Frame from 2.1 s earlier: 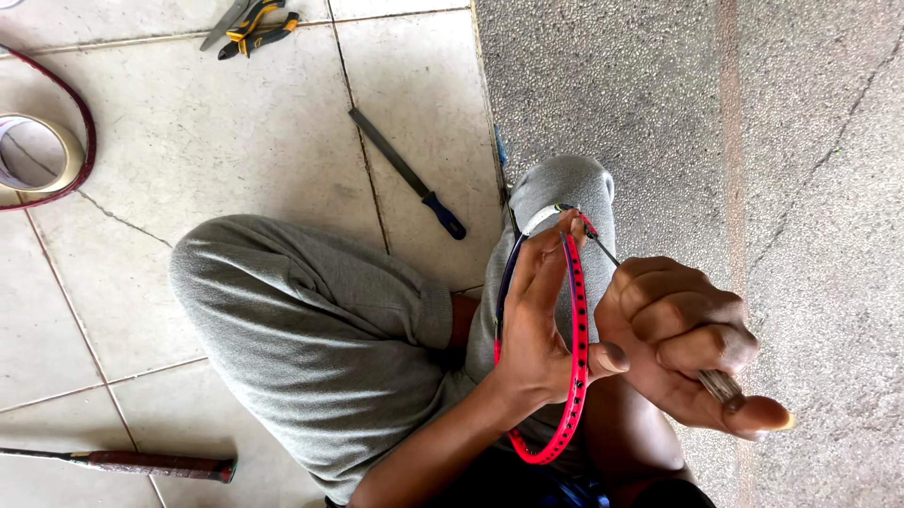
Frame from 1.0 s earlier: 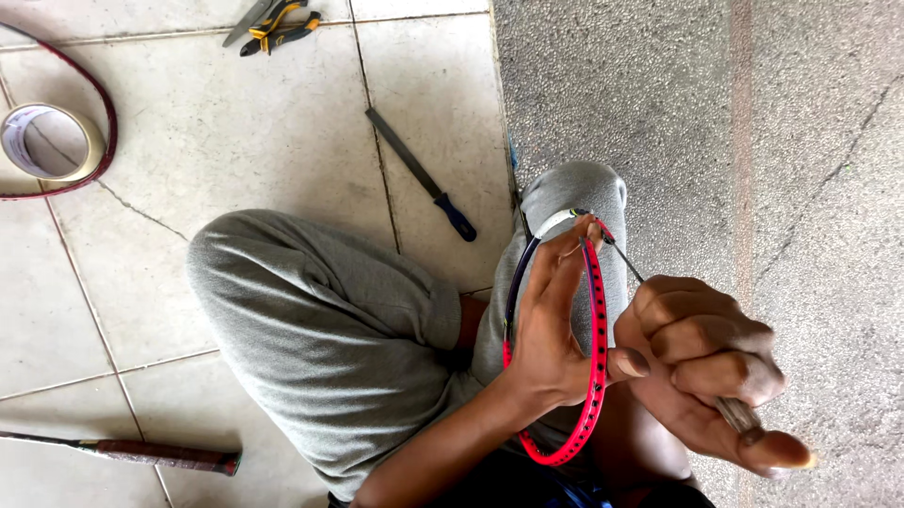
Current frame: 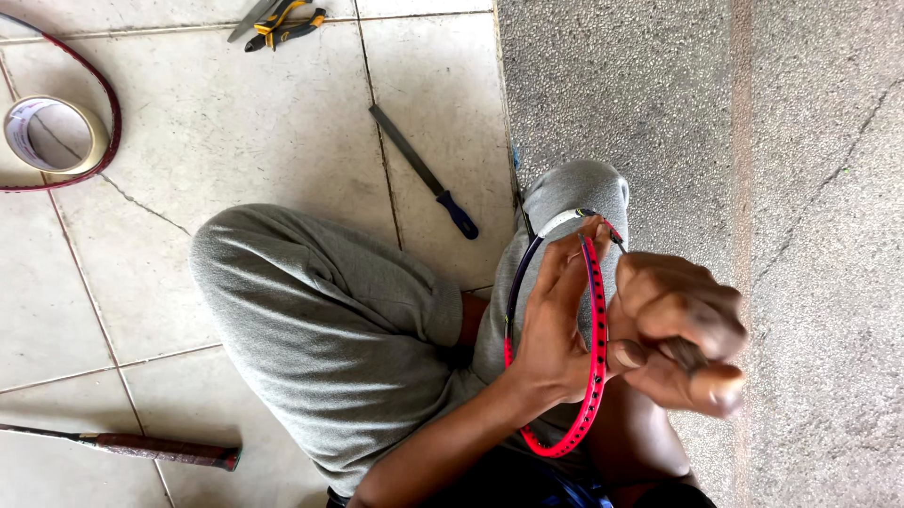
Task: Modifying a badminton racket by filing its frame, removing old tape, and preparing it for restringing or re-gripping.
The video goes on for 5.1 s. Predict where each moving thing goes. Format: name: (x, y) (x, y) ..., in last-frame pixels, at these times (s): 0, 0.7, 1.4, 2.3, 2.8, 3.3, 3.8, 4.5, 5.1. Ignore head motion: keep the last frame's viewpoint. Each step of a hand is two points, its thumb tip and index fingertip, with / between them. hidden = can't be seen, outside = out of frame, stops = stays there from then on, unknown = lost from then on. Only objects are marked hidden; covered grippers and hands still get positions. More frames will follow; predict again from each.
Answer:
thin awl with clear handle: (664, 313) (663, 321) (713, 339) (679, 305) (672, 312) (695, 329) (667, 306) (740, 378) (690, 335)
left hand: (632, 362)/(607, 230) (636, 359)/(613, 235) (624, 355)/(596, 226) (630, 348)/(601, 221) (633, 355)/(607, 226) (634, 352)/(601, 223) (620, 347)/(601, 220) (643, 375)/(610, 231) (648, 376)/(611, 232)
right hand: (734, 371)/(649, 348) (740, 377)/(646, 357) (872, 462)/(724, 400) (763, 373)/(653, 340) (737, 393)/(642, 346) (820, 441)/(687, 385) (741, 372)/(639, 343) outside/(731, 429) (800, 436)/(674, 376)

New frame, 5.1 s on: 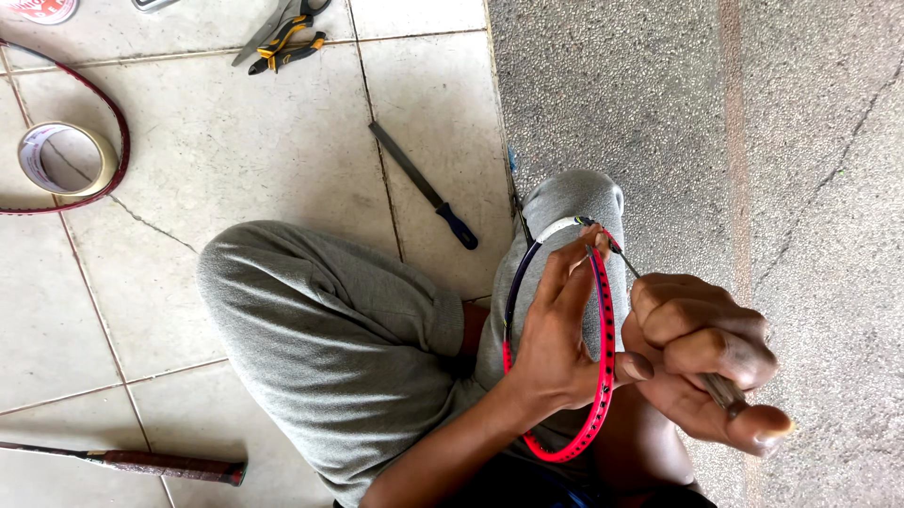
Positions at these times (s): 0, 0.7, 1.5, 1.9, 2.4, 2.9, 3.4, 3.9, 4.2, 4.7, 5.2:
pink and navy unstrung badminton racket: (607, 327) (590, 320) (581, 317) (453, 301) (414, 171) (480, 208) (513, 299) (521, 315) (513, 311) (461, 176) (471, 171)
thin awl with clear handle: (681, 334) (721, 365) (656, 310) (718, 365) (499, 172) (593, 199) (635, 258) (646, 266) (633, 265) (577, 212) (577, 207)
left hand: (643, 376)/(605, 238) (627, 359)/(588, 230) (622, 360)/(589, 232) (443, 277)/(492, 214) (206, 357)/(347, 205) (329, 324)/(343, 291) (360, 422)/(329, 389) (392, 422)/(356, 383) (385, 413)/(354, 381) (349, 233)/(329, 231) (357, 224)/(341, 229)
right hand: (786, 428)/(668, 375) (855, 496)/(722, 418) (669, 398)/(628, 343) (722, 354)/(638, 305) (470, 164)/(443, 152) (557, 179)/(537, 171) (593, 250)/(567, 221) (608, 259)/(579, 226) (595, 261)/(569, 229) (539, 199)/(534, 186) (540, 195)/(537, 186)

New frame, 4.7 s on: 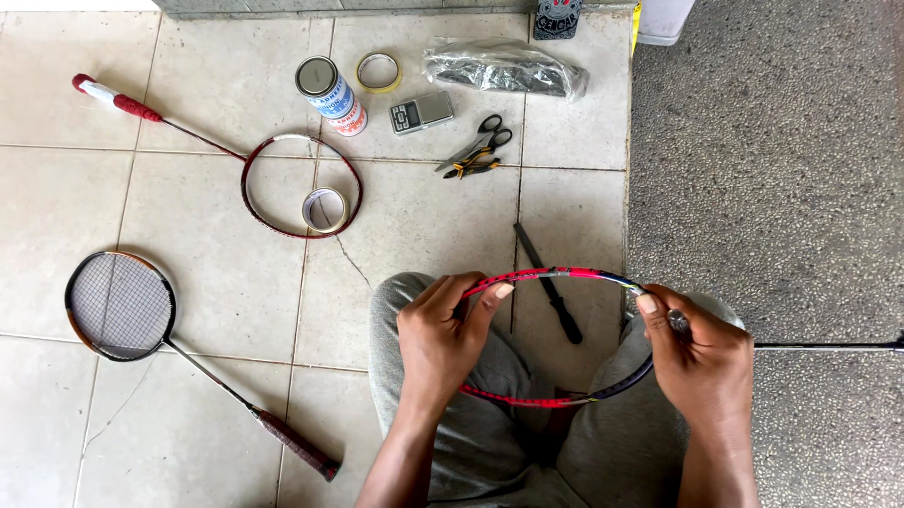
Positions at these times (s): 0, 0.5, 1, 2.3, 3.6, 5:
thin awl with clear handle: (678, 322) (679, 318) (673, 318) (671, 312) (651, 328) (653, 325)
left hand: (503, 289)/(489, 286) (507, 287)/(494, 288) (509, 287)/(494, 290) (511, 277)/(499, 268) (538, 294)/(522, 270) (530, 290)/(518, 281)
right hand: (646, 304)/(644, 294) (647, 301)/(647, 295) (638, 300)/(640, 294) (648, 287)/(647, 283) (619, 308)/(627, 300) (628, 303)/(628, 305)

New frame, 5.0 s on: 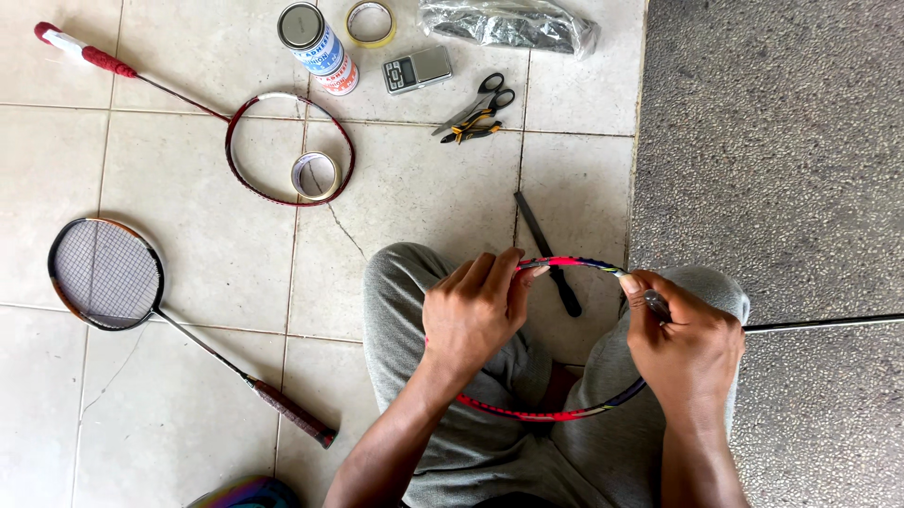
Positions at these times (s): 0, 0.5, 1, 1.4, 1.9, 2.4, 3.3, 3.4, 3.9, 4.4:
pink and navy unstrung badminton racket: (582, 261) (588, 262) (605, 299) (610, 191) (617, 163) (723, 149) (625, 143) (581, 139) (417, 51) (546, 40)
thin awl with clear handle: (657, 303) (661, 301) (684, 306) (692, 315) (683, 334) (717, 382) (634, 307) (632, 291) (496, 240) hidden
left hand: (529, 266)/(516, 256) (541, 277)/(511, 233) (543, 316)/(530, 287) (449, 275)/(428, 249) (445, 274)/(384, 202) (439, 311)/(370, 288) (385, 262)/(425, 293) (346, 262)/(381, 305) (312, 221)/(329, 271) (400, 150)/(393, 192)
right hand: (632, 280)/(631, 281) (634, 273)/(637, 273) (677, 281)/(648, 268) (667, 303)/(657, 295) (662, 315)/(650, 300) (685, 334)/(697, 338) (627, 257)/(609, 253) (610, 251)/(599, 233) (492, 222)/(493, 239) (545, 273)/(571, 252)

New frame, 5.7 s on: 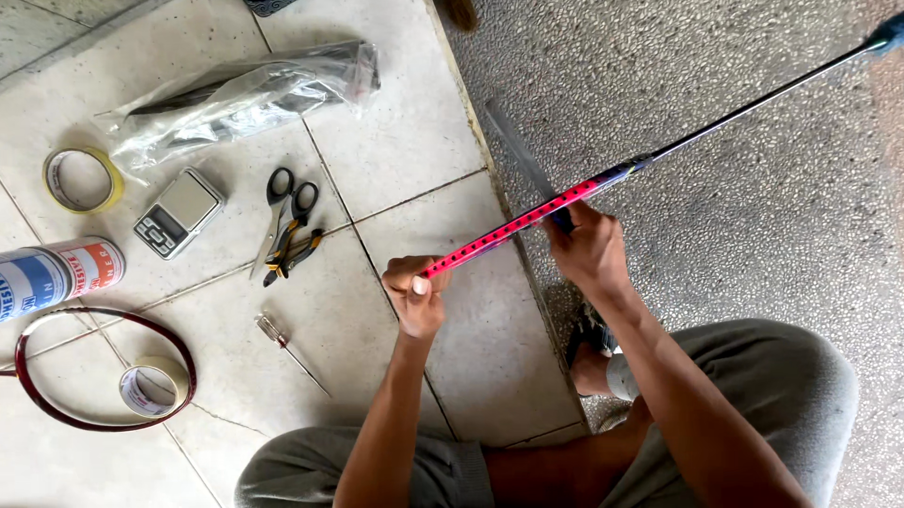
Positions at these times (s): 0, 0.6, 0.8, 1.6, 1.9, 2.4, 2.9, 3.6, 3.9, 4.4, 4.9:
pink and navy unstrung badminton racket: (572, 195) (526, 142) (531, 142) (554, 161) (596, 235) (627, 343) (620, 354) (618, 348) (616, 348) (619, 348) (617, 327)
flat metal file with blue handle: (534, 172) (551, 259) (541, 267) (529, 255) (537, 240) (544, 268) (543, 271) (499, 227) (509, 241) (519, 253) (521, 256)
left hand: (426, 274)/(432, 288) (395, 256)/(406, 282) (396, 256)/(407, 281) (401, 267)/(413, 291) (425, 309)/(436, 314) (490, 377)/(442, 347) (501, 385)/(452, 357) (495, 367)/(451, 357) (499, 380)/(449, 357) (497, 380)/(442, 353) (478, 361)/(430, 338)
right hand: (548, 219)/(560, 229) (573, 312)/(565, 278) (571, 322)/(558, 290) (556, 304)/(537, 270) (557, 289)/(544, 262) (568, 316)/(558, 288) (573, 323)/(557, 292) (535, 277)/(512, 246) (539, 291)/(520, 261) (547, 300)/(529, 268) (546, 303)/(529, 275)

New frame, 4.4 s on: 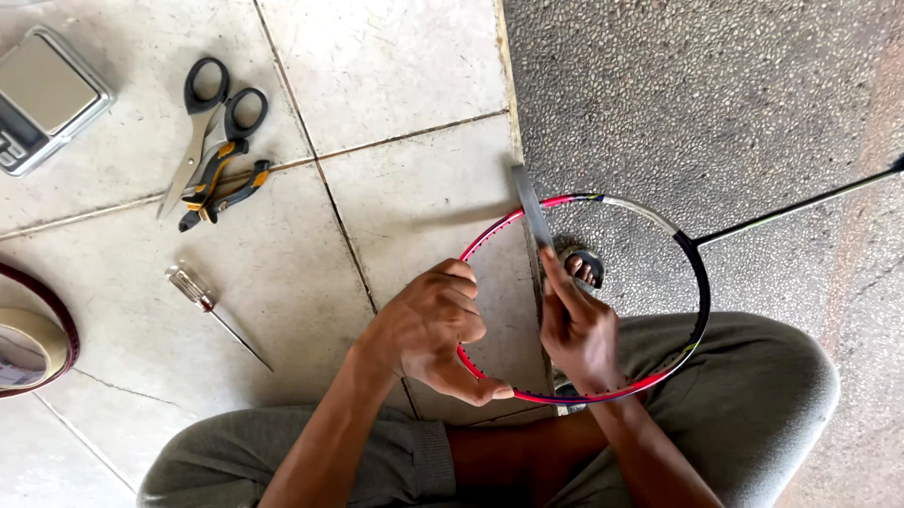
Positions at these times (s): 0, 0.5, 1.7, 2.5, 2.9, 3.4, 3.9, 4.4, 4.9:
pink and navy unstrung badminton racket: (667, 373) (680, 354) (672, 221) (643, 133) (635, 111) (596, 142) (592, 139) (590, 144) (620, 133)
flat metal file with blue handle: (540, 229) (541, 231) (534, 229) (548, 189) (535, 175) (550, 210) (535, 222) (560, 182) (528, 170)
left hand: (503, 387)/(437, 349) (491, 371)/(425, 330) (423, 263)/(409, 289) (392, 213)/(398, 264) (382, 207)/(397, 259) (331, 166)/(377, 235) (323, 162)/(376, 228) (341, 190)/(385, 245) (367, 232)/(396, 271)
right hand: (557, 285)/(545, 247) (554, 288)/(542, 255) (554, 289)/(541, 260) (562, 263)/(554, 225) (553, 249)/(543, 211) (566, 266)/(556, 232) (555, 279)/(543, 249) (573, 258)/(564, 217) (552, 245)/(538, 207)

